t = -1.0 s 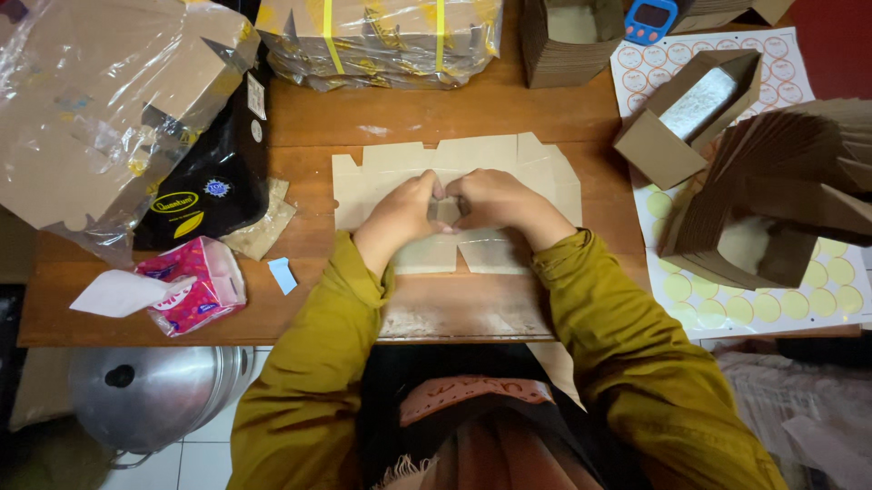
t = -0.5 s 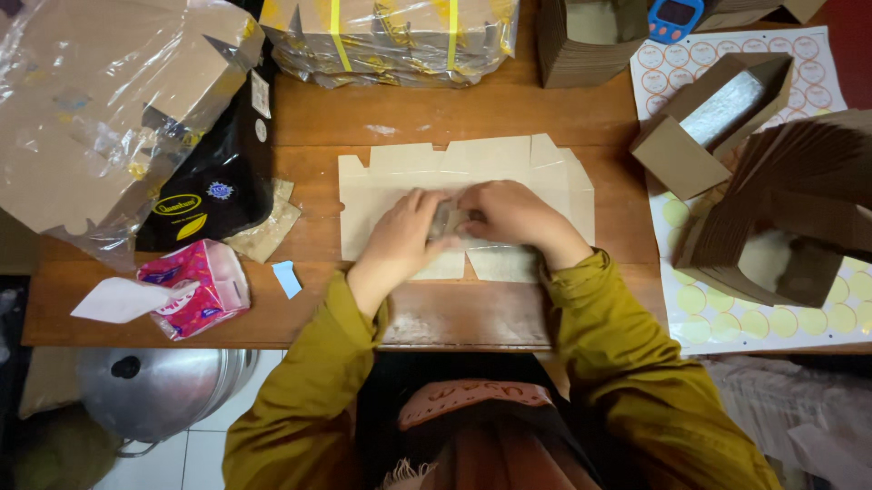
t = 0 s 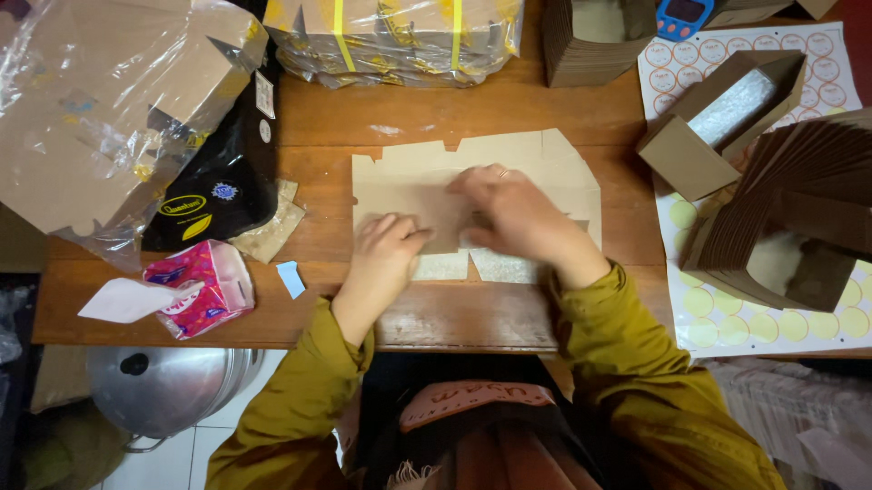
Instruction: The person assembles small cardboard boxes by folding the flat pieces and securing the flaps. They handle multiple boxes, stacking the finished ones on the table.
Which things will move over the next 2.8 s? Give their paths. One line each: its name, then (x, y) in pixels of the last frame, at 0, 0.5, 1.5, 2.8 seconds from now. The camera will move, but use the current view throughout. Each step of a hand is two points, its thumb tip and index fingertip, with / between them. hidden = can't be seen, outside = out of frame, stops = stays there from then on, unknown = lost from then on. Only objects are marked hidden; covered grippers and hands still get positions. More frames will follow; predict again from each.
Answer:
left hand: (418, 249)/(428, 239) (417, 250)/(419, 243) (410, 239)/(406, 189) (389, 242)/(366, 193)
right hand: (466, 234)/(455, 197) (453, 246)/(450, 243) (436, 233)/(438, 223) (429, 243)/(427, 236)

